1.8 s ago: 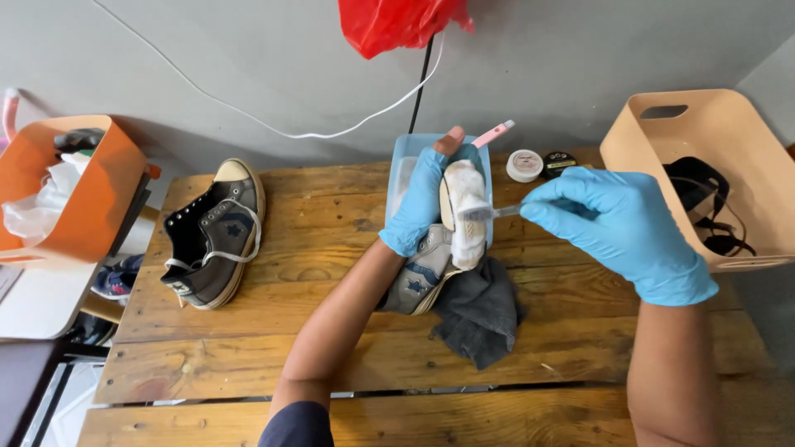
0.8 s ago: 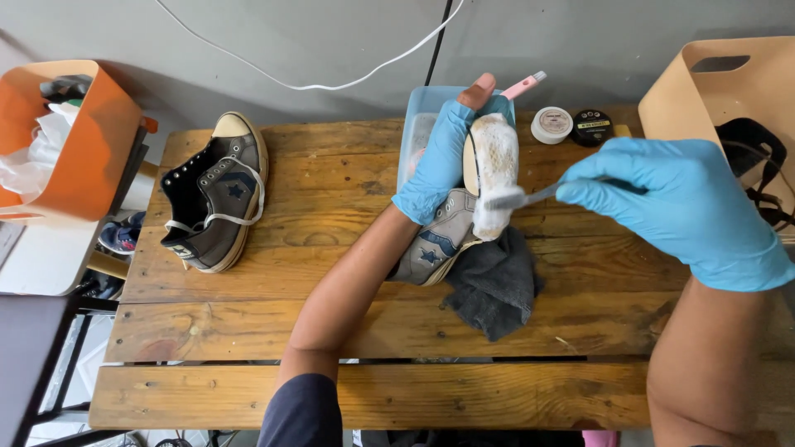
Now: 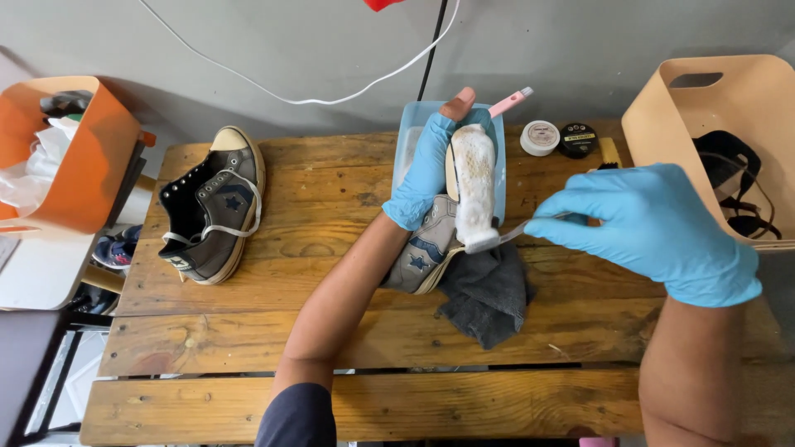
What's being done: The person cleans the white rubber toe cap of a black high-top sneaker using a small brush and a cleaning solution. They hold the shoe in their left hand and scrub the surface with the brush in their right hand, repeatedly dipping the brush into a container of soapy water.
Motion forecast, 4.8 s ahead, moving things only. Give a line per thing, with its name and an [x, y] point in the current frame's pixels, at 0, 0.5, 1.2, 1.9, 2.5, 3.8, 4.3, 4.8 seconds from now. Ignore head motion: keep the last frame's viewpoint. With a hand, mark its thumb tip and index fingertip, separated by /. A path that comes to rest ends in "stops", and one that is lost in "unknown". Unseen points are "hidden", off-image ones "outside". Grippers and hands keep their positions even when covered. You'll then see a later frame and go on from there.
gray sneaker with blue star and no laces: [445, 217] [446, 219] [447, 221] [446, 220] [462, 231] [461, 232] [457, 227] [465, 226]
small gray toothbrush: [524, 228] [515, 220] [516, 214] [519, 210] [573, 159] [539, 170] [537, 157] [540, 164]
left hand: [472, 91]/[460, 140] [467, 93]/[462, 142] [468, 94]/[463, 140] [466, 93]/[460, 137] [477, 215]/[494, 151] [482, 204]/[455, 166] [480, 198]/[461, 152] [486, 202]/[463, 170]
right hand: [537, 215]/[546, 211] [525, 216]/[537, 212] [524, 214]/[535, 213] [528, 211]/[542, 212] [603, 159]/[613, 188] [554, 199]/[567, 206] [553, 186]/[565, 198] [551, 185]/[560, 192]

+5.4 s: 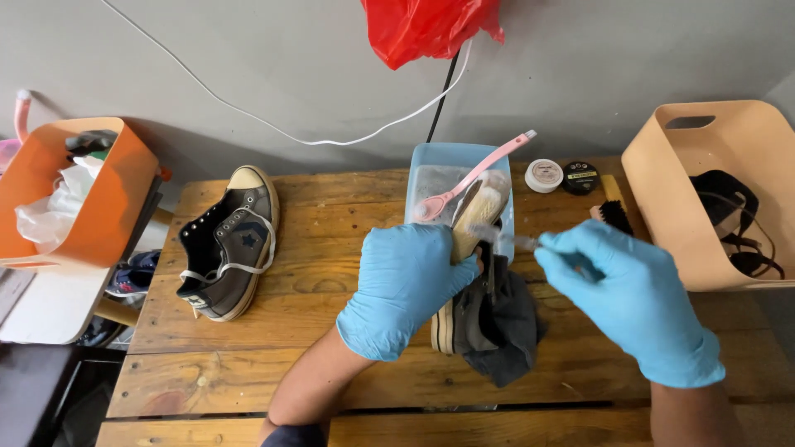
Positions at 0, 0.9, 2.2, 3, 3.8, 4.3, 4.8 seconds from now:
gray sneaker with blue star and no laces: [472, 267] [470, 271] [471, 271] [474, 272] [468, 290] [465, 293] [470, 274]
small gray toothbrush: [528, 245] [550, 209] [525, 245] [535, 223] [528, 225] [526, 226] [578, 207]
left hand: [476, 253]/[433, 264] [468, 259]/[426, 265] [472, 263]/[428, 270] [470, 267]/[431, 253] [453, 273]/[419, 272] [455, 286]/[420, 277] [462, 275]/[425, 272]
right hand: [552, 244]/[564, 246] [574, 226]/[583, 230] [550, 250]/[565, 259] [545, 246]/[558, 249] [487, 206]/[499, 210] [537, 230]/[541, 233] [603, 234]/[594, 208]

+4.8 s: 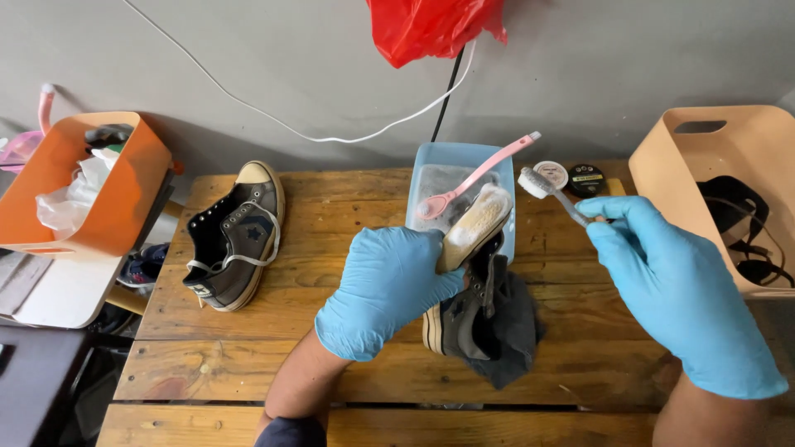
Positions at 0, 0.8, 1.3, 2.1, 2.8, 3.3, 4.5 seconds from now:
small gray toothbrush: [571, 209] [532, 237] [508, 240] [534, 250] [520, 243] [519, 226] [523, 218]
left hand: [457, 275]/[421, 271] [469, 274]/[427, 265] [469, 264]/[444, 213] [470, 283]/[425, 285] [469, 272]/[421, 270] [474, 256]/[440, 236] [463, 259]/[446, 221]
right hand: [596, 235]/[588, 209] [568, 251]/[560, 223] [540, 254]/[529, 237] [562, 253]/[552, 231] [553, 250]/[543, 229] [548, 241]/[537, 224] [541, 244]/[532, 230]

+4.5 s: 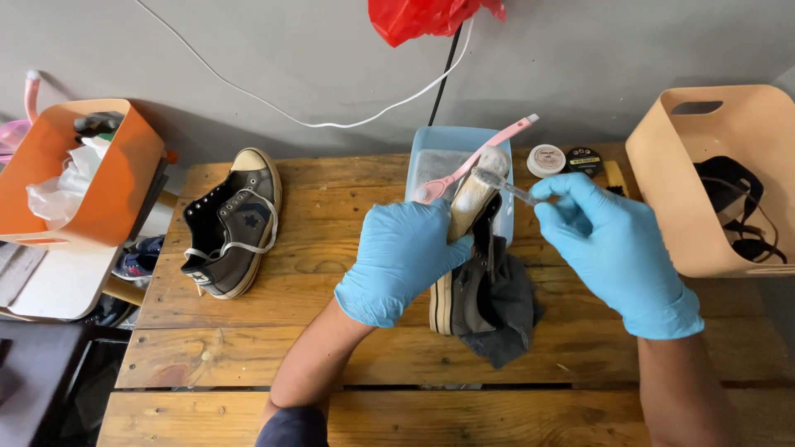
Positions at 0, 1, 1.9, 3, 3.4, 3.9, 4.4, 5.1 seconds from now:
gray sneaker with blue star and no laces: [471, 248] [469, 268] [448, 270] [449, 252] [444, 246] [444, 246] [446, 249] [450, 255]
small gray toothbrush: [525, 196] [581, 178] [553, 224] [532, 239] [514, 215] [511, 236] [513, 243] [531, 206]
left hand: [465, 240]/[447, 202] [459, 258]/[429, 235] [440, 219]/[483, 193] [466, 170]/[476, 179] [455, 169]/[460, 172] [453, 165]/[463, 169] [454, 162]/[466, 171] [465, 169]/[470, 186]
right hand: [543, 222]/[534, 208] [602, 193]/[593, 173] [568, 229]/[559, 215] [548, 230]/[556, 227] [530, 220]/[542, 223] [521, 221]/[540, 227] [524, 230]/[542, 236] [542, 218]/[554, 219]

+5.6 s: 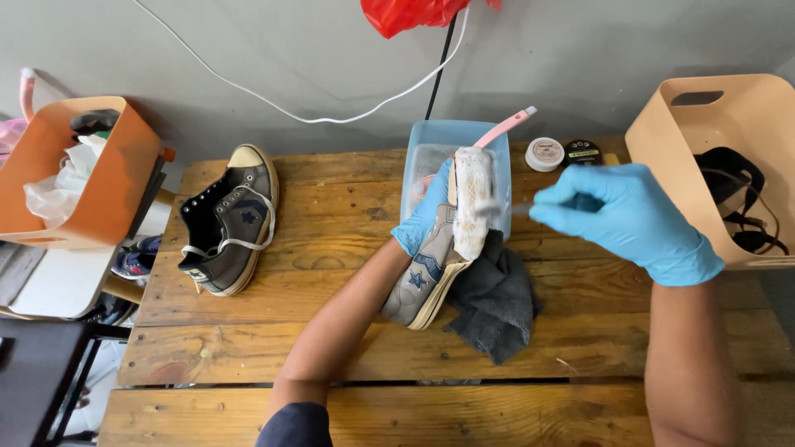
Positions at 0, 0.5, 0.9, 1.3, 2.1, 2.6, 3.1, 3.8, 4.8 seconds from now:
gray sneaker with blue star and no laces: [442, 243] [443, 246] [443, 245] [444, 238] [446, 240] [448, 248] [446, 237] [464, 246] [472, 248]
small gray toothbrush: [527, 207] [519, 198] [524, 220] [511, 234] [519, 196] [522, 226] [558, 185] [545, 169] [536, 202]
left hand: [455, 162]/[464, 171] [456, 157]/[467, 168] [454, 159]/[459, 173] [453, 155]/[458, 170] [457, 152]/[463, 177] [460, 158]/[472, 167] [452, 135]/[448, 168] [492, 214]/[481, 167] [510, 214]/[485, 152]
right hand: [541, 203]/[548, 201] [532, 206]/[541, 204] [538, 228]/[542, 221] [526, 223]/[534, 220] [536, 194]/[548, 197] [537, 210]/[551, 210] [575, 192]/[580, 188] [525, 208]/[544, 166] [559, 230]/[551, 205]

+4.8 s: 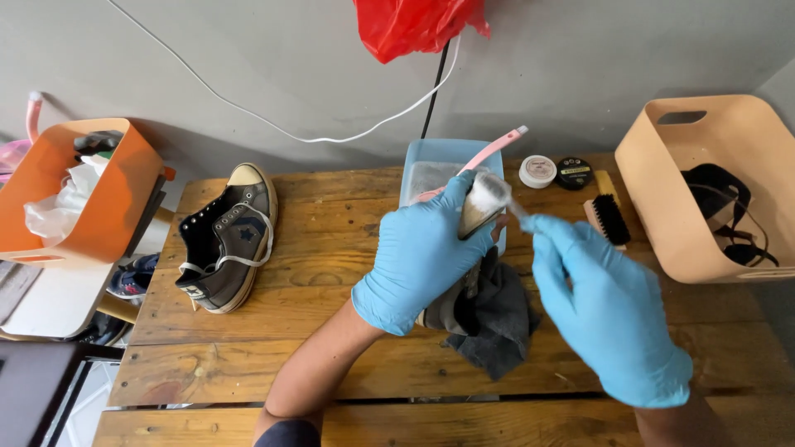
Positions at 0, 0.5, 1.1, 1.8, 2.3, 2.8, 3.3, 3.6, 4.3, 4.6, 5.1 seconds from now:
gray sneaker with blue star and no laces: [462, 261] [456, 262] [452, 259] [444, 265] [432, 268] [438, 268] [470, 272] [480, 266] [470, 266] [471, 260] [456, 260]
small gray toothbrush: [522, 215] [508, 219] [499, 214] [499, 200] [502, 207] [519, 209] [541, 247] [546, 212] [543, 236] [533, 200] [535, 228]
left hand: [498, 227]/[473, 168] [480, 221]/[469, 159] [475, 217]/[457, 165] [465, 229]/[447, 177] [463, 228]/[457, 178] [439, 168]/[474, 193] [522, 160]/[509, 204] [515, 155]/[523, 182] [487, 145]/[521, 126] [485, 145]/[519, 127] [473, 141]/[514, 132]
right hand: [545, 242]/[536, 218] [531, 245]/[525, 218] [521, 230]/[508, 213] [522, 225]/[502, 215] [521, 227]/[514, 214] [548, 211]/[530, 189] [549, 235]/[565, 236] [555, 220]/[573, 224] [552, 220]/[561, 223] [538, 208]/[553, 212] [546, 231]/[548, 217]

